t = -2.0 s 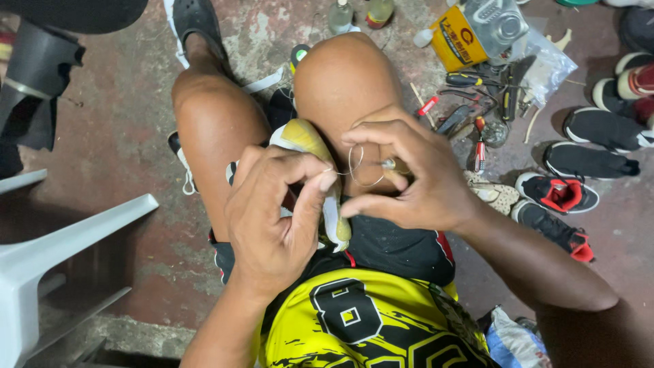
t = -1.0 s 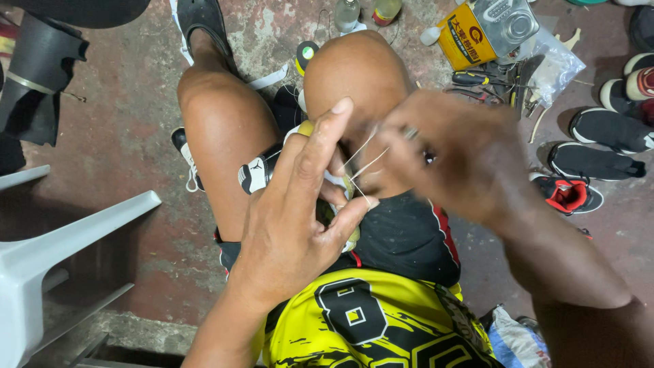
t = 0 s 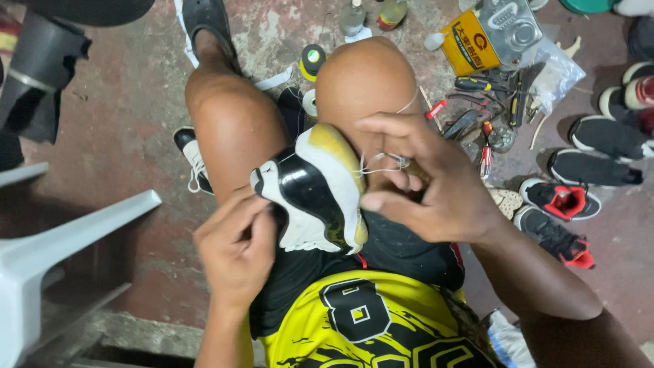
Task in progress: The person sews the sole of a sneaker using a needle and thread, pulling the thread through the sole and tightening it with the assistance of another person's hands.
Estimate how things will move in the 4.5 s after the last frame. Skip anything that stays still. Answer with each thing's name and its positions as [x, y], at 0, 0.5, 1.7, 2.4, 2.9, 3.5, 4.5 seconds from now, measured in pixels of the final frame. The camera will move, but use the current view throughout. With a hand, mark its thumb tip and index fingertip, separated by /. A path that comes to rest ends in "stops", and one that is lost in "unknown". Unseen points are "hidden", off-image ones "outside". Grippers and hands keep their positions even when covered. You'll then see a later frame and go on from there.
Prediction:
wooden-handled stitching awl: [402, 164] [393, 156] [404, 166] [412, 172] [398, 140] [380, 125] [403, 198]
white sewing thread: [374, 164] [379, 154] [367, 155] [371, 174] [383, 90] [348, 92] [423, 132]
left hand: [260, 209]/[272, 190] [285, 189]/[268, 209] [280, 200]/[265, 207] [272, 197]/[259, 222] [287, 205]/[285, 201] [317, 210]/[298, 185] [308, 183]/[314, 166]
right hand: [366, 202]/[368, 128] [344, 192]/[338, 126] [382, 207]/[386, 99] [381, 182]/[390, 180] [380, 154]/[385, 175] [357, 130]/[363, 148] [394, 197]/[375, 173]

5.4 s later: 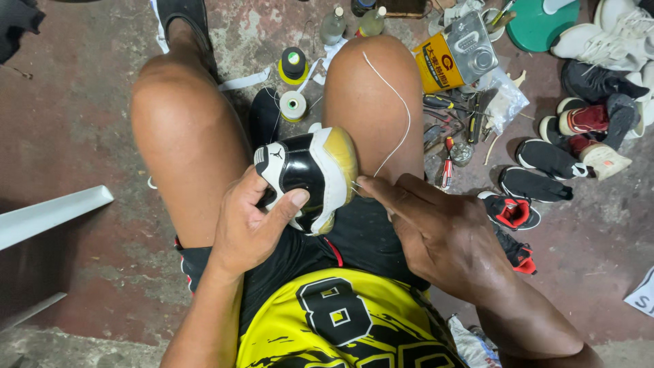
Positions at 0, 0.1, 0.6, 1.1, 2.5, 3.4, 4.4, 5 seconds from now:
black and white sneaker with yellowed sole: [308, 178] [307, 177] [310, 181] [306, 183] [324, 186] [326, 184] [314, 190] [317, 189]
wooden-handled stitching awl: [366, 190] [362, 190] [366, 189] [370, 189] [415, 188] [421, 180] hidden hidden
white sewing thread: [403, 138] [403, 138] [403, 138] [403, 138] [191, 213] [195, 213] [401, 125] [404, 127]
left hand: [303, 192]/[301, 170] [301, 194]/[300, 170] [308, 200]/[303, 179] [304, 201]/[302, 180] [79, 226]/[44, 213] [286, 220]/[273, 212] [300, 206]/[311, 198] [304, 209]/[315, 204]
right hand: [395, 215]/[367, 176] [394, 216]/[367, 175] [405, 218]/[371, 179] [399, 199]/[371, 181] [394, 193]/[396, 186] [400, 185]/[401, 180] [376, 209]/[389, 197] [370, 211]/[383, 196]

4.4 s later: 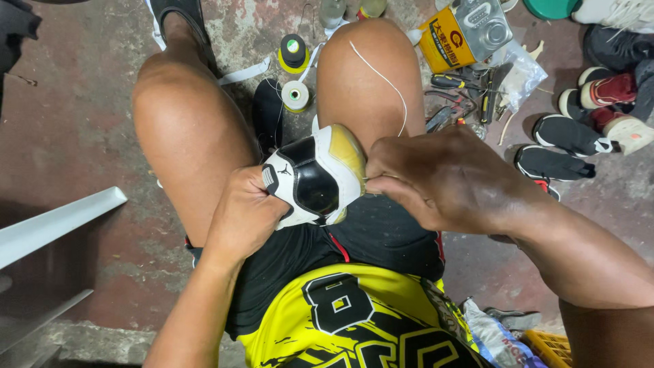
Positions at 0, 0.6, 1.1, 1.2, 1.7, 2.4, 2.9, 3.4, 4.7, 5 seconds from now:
black and white sneaker with yellowed sole: [315, 178] [317, 177] [317, 170] [313, 169] [307, 173] [300, 145] [307, 154] [292, 160] [296, 178] [311, 172]
wooden-handled stitching awl: hidden hidden hidden hidden [470, 124] [444, 165] [429, 189] [435, 199] [403, 170] [382, 159]
white sewing thread: [401, 107] [403, 108] [396, 104] [391, 105] [390, 152] [385, 148] [372, 188] [371, 194] [364, 173] [368, 158]
left hand: [301, 195]/[312, 186] [305, 197]/[316, 191] [301, 195]/[313, 188] [300, 192]/[312, 188] [286, 195]/[297, 186] [364, 182]/[352, 178] [318, 180]/[316, 169] [352, 203]/[363, 145] [242, 200]/[249, 188] [287, 190]/[293, 172]
right hand: [375, 193]/[388, 180] [368, 195]/[381, 180] [369, 184]/[393, 172] [366, 183]/[398, 164] [424, 148]/[502, 132] [391, 208]/[426, 170] [402, 205]/[406, 201] [399, 215]/[406, 205] [384, 202]/[378, 146] [335, 196]/[329, 129]

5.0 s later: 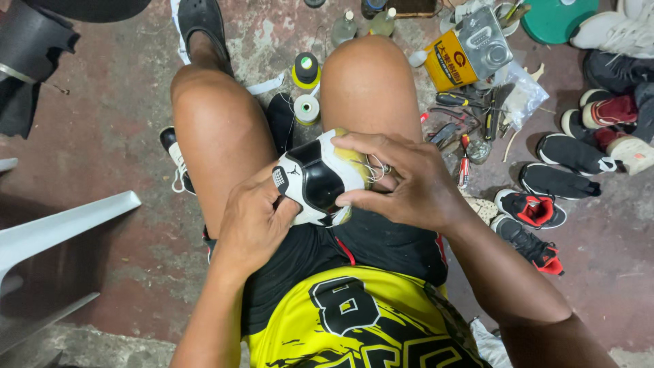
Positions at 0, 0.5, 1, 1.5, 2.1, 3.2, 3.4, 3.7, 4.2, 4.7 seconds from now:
wooden-handled stitching awl: [387, 170] [386, 174] [396, 168] [407, 187] [427, 193] [434, 168] [386, 180] [369, 180] [438, 142] [400, 198]
white sewing thread: [374, 169] [254, 203] [262, 188] [370, 170] [363, 187] [384, 182] [224, 190] [224, 199] [379, 147] [213, 194]
left hand: [296, 196]/[302, 179] [217, 215]/[198, 246] [217, 198]/[204, 181] [285, 194]/[278, 193] [285, 195]/[277, 197] [290, 195]/[285, 187] [295, 203]/[286, 201] [296, 212]/[268, 227] [303, 195]/[301, 179] [305, 192]/[303, 182]
right hand: [342, 204]/[339, 140] [342, 198]/[338, 141] [353, 193]/[355, 134] [391, 223]/[390, 123] [407, 221]/[399, 137] [398, 179]/[408, 192] [356, 185]/[373, 196] [344, 174]/[362, 181] [445, 120]/[414, 133] [387, 200]/[370, 175]

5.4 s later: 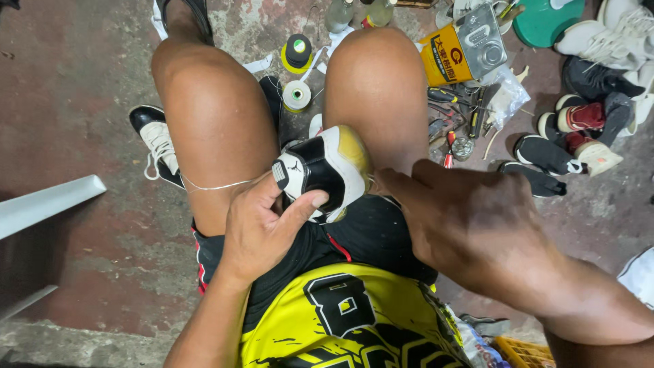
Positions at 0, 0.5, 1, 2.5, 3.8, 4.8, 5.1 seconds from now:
black and white sneaker with yellowed sole: [323, 174] [316, 182] [317, 180] [330, 178] [333, 176] [311, 161] [339, 153]
wooden-handled stitching awl: [376, 182] hidden hidden [391, 185] [394, 175] [445, 172] [419, 188]
white sewing thread: [213, 187] [213, 187] [213, 187] [383, 192] [387, 174] [387, 165] [383, 188]
left hand: [320, 196]/[315, 167] [312, 202]/[309, 176] [314, 200]/[296, 200] [311, 194]/[320, 189] [310, 201]/[322, 199] [393, 191]/[387, 177] [362, 184]/[360, 174]
right hand: [417, 207]/[389, 176] [386, 195]/[374, 192] [362, 187]/[367, 180] [392, 193]/[392, 182] [389, 194]/[409, 178] [411, 188]/[473, 175] [387, 234]/[404, 165]

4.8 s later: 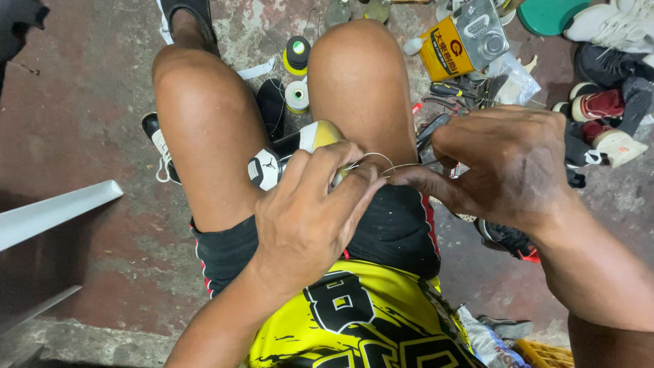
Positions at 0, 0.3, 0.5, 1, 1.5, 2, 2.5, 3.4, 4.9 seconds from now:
black and white sneaker with yellowed sole: [294, 155] [323, 146] [330, 162] [288, 160] [301, 169] [309, 165] [315, 173] [320, 175] [315, 172]
wooden-handled stitching awl: [431, 163] [405, 179] [412, 193] [376, 186] [455, 105] [407, 175] [379, 162] [396, 169] [419, 188]
white sewing thread: [376, 158] [374, 181] [360, 185] [340, 189] [374, 129] [374, 130] [369, 164] [237, 198] [376, 183]
left hand: [377, 183]/[369, 168] [346, 177]/[342, 166] [326, 175]/[329, 139] [370, 217]/[353, 123] [373, 207]/[339, 110] [279, 187]/[279, 171] [297, 192]/[301, 189] [165, 198]/[156, 199] [290, 184]/[282, 195]
right hand: [397, 180]/[460, 165] [373, 226]/[390, 157] [381, 206]/[387, 198] [358, 202]/[358, 178] [471, 100]/[465, 95] [393, 186]/[386, 149] [346, 204]/[340, 132] [356, 196]/[354, 131] [385, 198]/[389, 189]

